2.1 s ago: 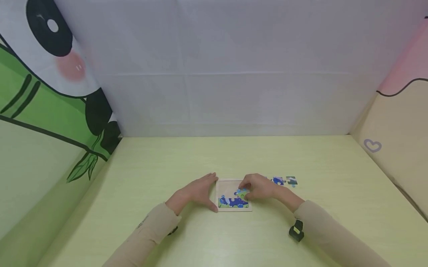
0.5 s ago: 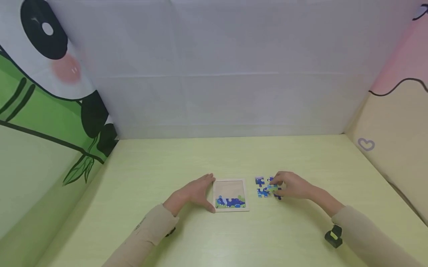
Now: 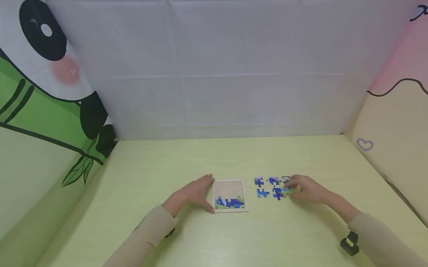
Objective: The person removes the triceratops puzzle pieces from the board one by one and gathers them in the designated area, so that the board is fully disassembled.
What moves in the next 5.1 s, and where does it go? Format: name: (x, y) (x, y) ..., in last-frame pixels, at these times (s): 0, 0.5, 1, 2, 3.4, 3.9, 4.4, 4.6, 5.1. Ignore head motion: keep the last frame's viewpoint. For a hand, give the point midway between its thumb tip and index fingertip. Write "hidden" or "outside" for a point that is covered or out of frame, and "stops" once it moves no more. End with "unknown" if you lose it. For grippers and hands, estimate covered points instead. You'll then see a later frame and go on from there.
right hand: (280, 191) (285, 191) (285, 191) (237, 188) (215, 201) stops

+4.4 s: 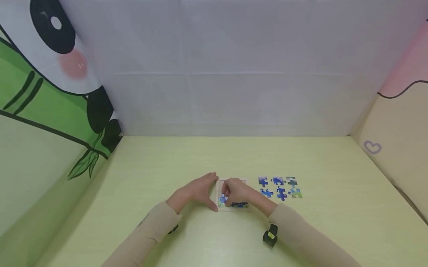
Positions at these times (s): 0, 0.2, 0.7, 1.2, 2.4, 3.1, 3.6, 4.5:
blue puzzle corner piece with grassy edge: (223, 200) (224, 200) (225, 200) (227, 198) (268, 206) stops
right hand: (218, 200) (218, 200) (219, 197) (223, 193) (264, 200) (263, 200) (253, 194) (226, 202)

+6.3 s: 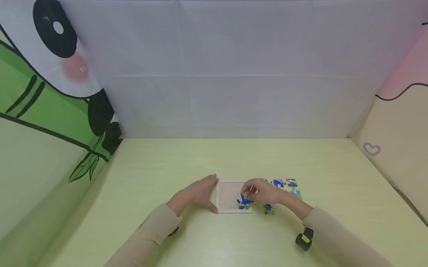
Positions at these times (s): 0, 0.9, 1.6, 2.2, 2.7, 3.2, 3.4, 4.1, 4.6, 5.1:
dark blue puzzle edge piece: (245, 200) (282, 206) (286, 208) stops
blue and green puzzle corner piece: (245, 206) (245, 206) (245, 206) (245, 206) (245, 206) (243, 204) (243, 204) (243, 204) (248, 201) (273, 199)
right hand: (239, 196) (276, 201) (278, 203) (271, 200) (244, 200) (238, 202) (238, 203) (238, 201) (243, 197) (268, 196)

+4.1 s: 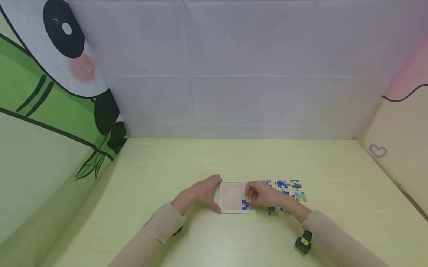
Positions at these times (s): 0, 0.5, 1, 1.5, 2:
blue and green puzzle corner piece: (247, 204) (251, 201) (277, 199) (299, 205) (306, 208)
right hand: (241, 202) (247, 197) (272, 196) (293, 200) (298, 203)

